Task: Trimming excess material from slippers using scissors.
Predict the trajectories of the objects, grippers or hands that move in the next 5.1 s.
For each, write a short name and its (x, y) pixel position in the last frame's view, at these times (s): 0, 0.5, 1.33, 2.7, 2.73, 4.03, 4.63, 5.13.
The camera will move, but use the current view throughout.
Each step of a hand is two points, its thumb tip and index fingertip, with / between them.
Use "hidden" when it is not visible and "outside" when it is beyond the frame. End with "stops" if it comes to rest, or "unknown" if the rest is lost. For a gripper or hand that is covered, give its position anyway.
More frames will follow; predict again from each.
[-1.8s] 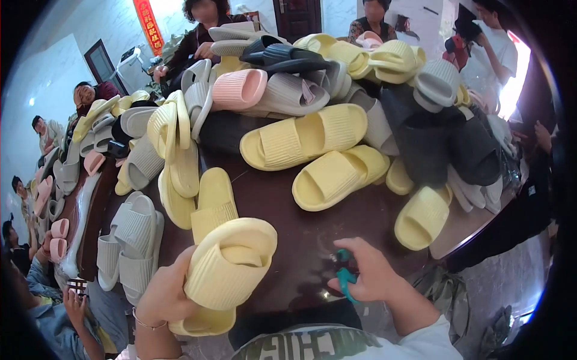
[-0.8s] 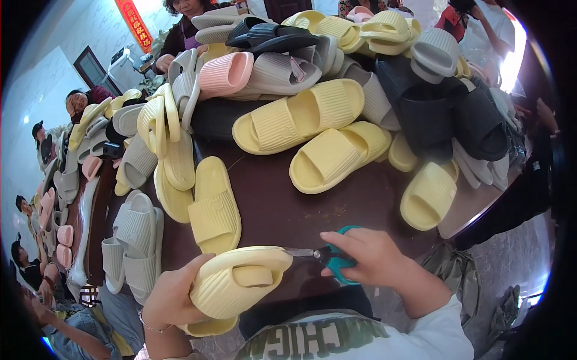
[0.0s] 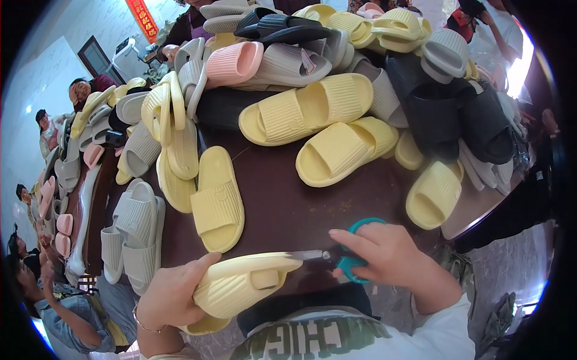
teal-handled scissors: (344, 255) (336, 272) (270, 255) (315, 231) (328, 222) (373, 152) (298, 217) (349, 196)
nested pair of yellow slippers: (242, 286) (256, 291) (85, 221) (94, 237) stops
yellow slipper: (217, 201) (217, 201) (217, 201) (283, 253) (282, 258) (332, 211) stops
yellow slipper: (175, 186) (175, 186) (175, 186) (175, 186) (175, 186) (175, 186) (187, 253) (217, 252)
yellow slipper: (183, 151) (183, 151) (183, 151) (183, 151) (183, 151) (186, 153) (203, 189) (238, 196)
yellow slipper: (158, 112) (158, 112) (158, 112) (158, 112) (158, 112) (158, 112) (150, 153) (160, 198)
yellow slipper: (177, 102) (177, 102) (177, 102) (177, 102) (177, 102) (177, 102) (163, 133) (158, 171)
left hand: (219, 304)/(216, 258) (223, 307)/(229, 260) (76, 217)/(76, 208) (246, 262)/(247, 237) (247, 262)/(250, 238) (191, 160)/(168, 146) (191, 216)/(182, 175) (205, 264)/(199, 200)
right hand: (342, 272)/(337, 232) (320, 288)/(315, 249) (264, 269)/(255, 241) (302, 241)/(308, 210) (313, 228)/(322, 196) (361, 149)/(375, 127) (296, 229)/(291, 202) (333, 200)/(336, 171)

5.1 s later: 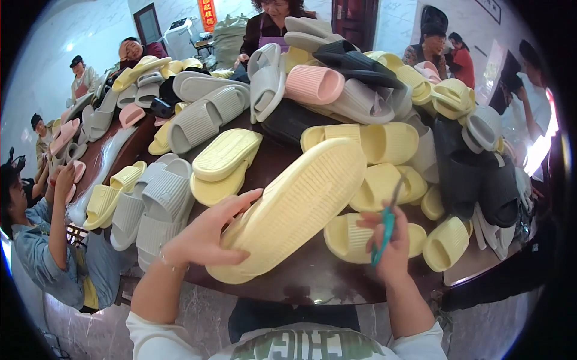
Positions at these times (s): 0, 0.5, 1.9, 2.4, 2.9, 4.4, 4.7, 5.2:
teal-handled scissors: (386, 227) (379, 258) (410, 183) (440, 202) (384, 252) (370, 272) (378, 268) (365, 276)
yellow slipper: (266, 247) (278, 199) (355, 219) (359, 200) (305, 224) (271, 230) (209, 208) (220, 206)
yellow slipper: (298, 202) (320, 278) (304, 305) (298, 239) stops
left hand: (247, 257)/(259, 195) (267, 242)/(277, 241) (293, 261)/(303, 217) (259, 225)/(247, 195) (304, 276)/(290, 232) (267, 279)/(279, 269) (183, 235)/(185, 207) (201, 227)/(205, 202)
right hand: (373, 227)/(379, 204) (370, 272)/(373, 243) (406, 170)/(405, 164) (428, 192)/(436, 184) (362, 267)/(382, 230) (354, 285)/(374, 249) (357, 284)/(378, 245) (347, 292)/(366, 252)

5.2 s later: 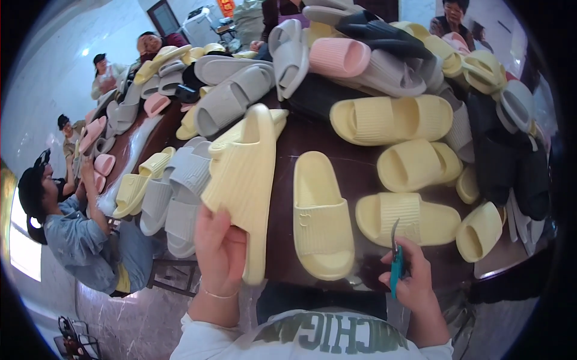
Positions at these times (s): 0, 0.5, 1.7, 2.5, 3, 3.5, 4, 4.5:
teal-handled scissors: (396, 264) (441, 266) (414, 249) (419, 253) (427, 254) (426, 259) (419, 259) (427, 261)
yellow slipper: (243, 187) (371, 195) (263, 190) (262, 175) (263, 191) (259, 202) (239, 224) (311, 254)
yellow slipper: (322, 217) (322, 217) (365, 206) (362, 213) (363, 221) (361, 227) (317, 206) (366, 222)
left hand: (223, 209)/(229, 184) (344, 196)/(349, 183) (303, 226)/(281, 189) (299, 225)/(285, 189) (299, 235)/(280, 201) (300, 238)/(272, 216) (212, 235)/(220, 203) (273, 238)/(316, 213)
right hand: (376, 280)/(398, 237) (416, 285)/(442, 239) (393, 267)/(431, 226) (403, 272)/(436, 232) (410, 275)/(443, 231) (410, 275)/(438, 234) (404, 279)/(432, 237) (405, 276)/(428, 233)

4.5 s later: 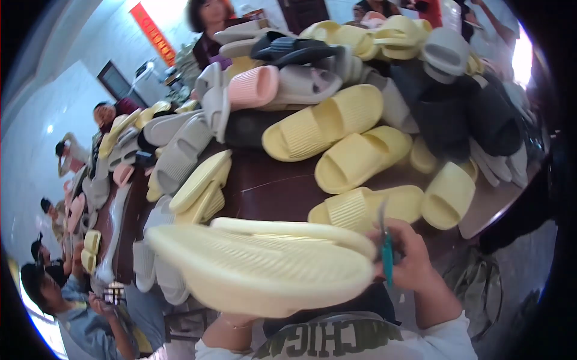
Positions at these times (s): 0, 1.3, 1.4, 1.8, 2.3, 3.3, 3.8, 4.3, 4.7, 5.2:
teal-handled scissors: (386, 247) (430, 213) (431, 211) (378, 240) (350, 253) (225, 207) (354, 208) (255, 268) (206, 246) (251, 265)
yellow slipper: (266, 270) (343, 240) (339, 236) (282, 238) (270, 240) (182, 270) (219, 267) (192, 267) (170, 270) (169, 268)
yellow slipper: (298, 232) (275, 218) (259, 219) (189, 210) (176, 206) (134, 219) (195, 227) (175, 234) (158, 233) (166, 230)
yellow slipper: (204, 205) (204, 205) (204, 205) hidden hidden (205, 201) (304, 218) (302, 211) stops
yellow slipper: (200, 181) (200, 181) (200, 181) hidden hidden (206, 175) (281, 187) (261, 191) stops
left hand: (230, 264)/(259, 235) (268, 241)/(248, 219) (257, 237)/(234, 219) (230, 248)/(198, 231) (232, 259)/(202, 232) (180, 298)/(162, 281) (199, 285)/(188, 270) (224, 273)/(218, 254) (194, 273)/(188, 259) (206, 267)/(197, 250)
right hand: (367, 268)/(379, 222) (416, 221)/(425, 198) (415, 221)/(424, 198) (363, 249)/(368, 223) (332, 264)/(334, 245) (208, 205)/(222, 199) (332, 210)/(348, 190) (249, 273)/(249, 247) (206, 250)/(207, 230) (262, 270)/(238, 250)

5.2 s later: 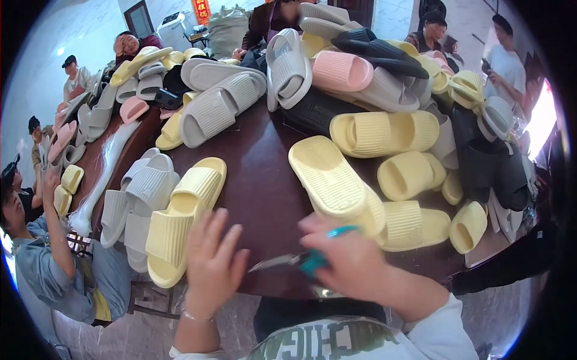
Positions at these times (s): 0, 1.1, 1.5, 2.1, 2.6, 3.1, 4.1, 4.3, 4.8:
teal-handled scissors: (311, 259) (447, 198) (445, 203) (402, 247) (395, 257) (466, 218) (425, 238) (406, 254) (399, 255)
yellow slipper: (359, 207) (330, 152) (312, 158) (258, 191) (222, 185) (300, 262) (314, 275) (322, 280) (324, 278)
yellow slipper: (327, 175) (387, 180) (382, 189) (341, 234) (314, 239) (399, 158) (280, 208) (287, 213) (288, 215)
left hand: (229, 251)/(225, 227) (334, 253)/(334, 248) (252, 322)/(244, 317) (320, 262)/(315, 215) (234, 237)/(273, 189) (288, 241)/(295, 229) (301, 269)/(296, 241) (290, 273)/(278, 242) (295, 276)/(281, 244)
right hand: (316, 266)/(306, 240) (432, 193)/(440, 180) (429, 201)/(431, 187) (384, 250)/(394, 229) (381, 272)/(386, 249) (451, 217)/(457, 197) (405, 246)/(418, 212) (393, 260)/(415, 221) (385, 269)/(405, 226)

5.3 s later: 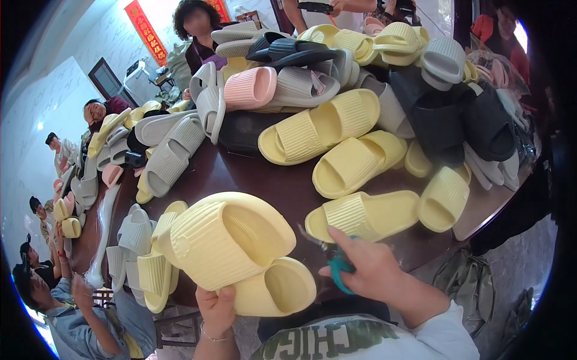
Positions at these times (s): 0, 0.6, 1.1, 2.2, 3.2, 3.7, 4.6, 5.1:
teal-handled scissors: (335, 261) (341, 254) (349, 250) (329, 286) (338, 281) (345, 282) (359, 283) (361, 279)
yellow slipper: (270, 289) (273, 294) (258, 259) (248, 263) (256, 281) (279, 291) (148, 290) (171, 287)
yellow slipper: (228, 239) (227, 249) (200, 217) (180, 237) (182, 260) (207, 279) (226, 289) (233, 274)
left hand: (227, 290)/(219, 265) (229, 295)/(227, 274) (219, 277)/(202, 246) (224, 300)/(194, 259) (233, 315)/(207, 281) (241, 325)/(220, 293) (247, 319)/(232, 289) (245, 324)/(249, 313)
right hand: (325, 275)/(333, 229) (335, 276)/(336, 228) (346, 273)/(346, 224) (332, 306)/(330, 262) (348, 304)/(337, 262) (360, 299)/(343, 263) (372, 296)/(349, 266) (368, 291)/(347, 255)

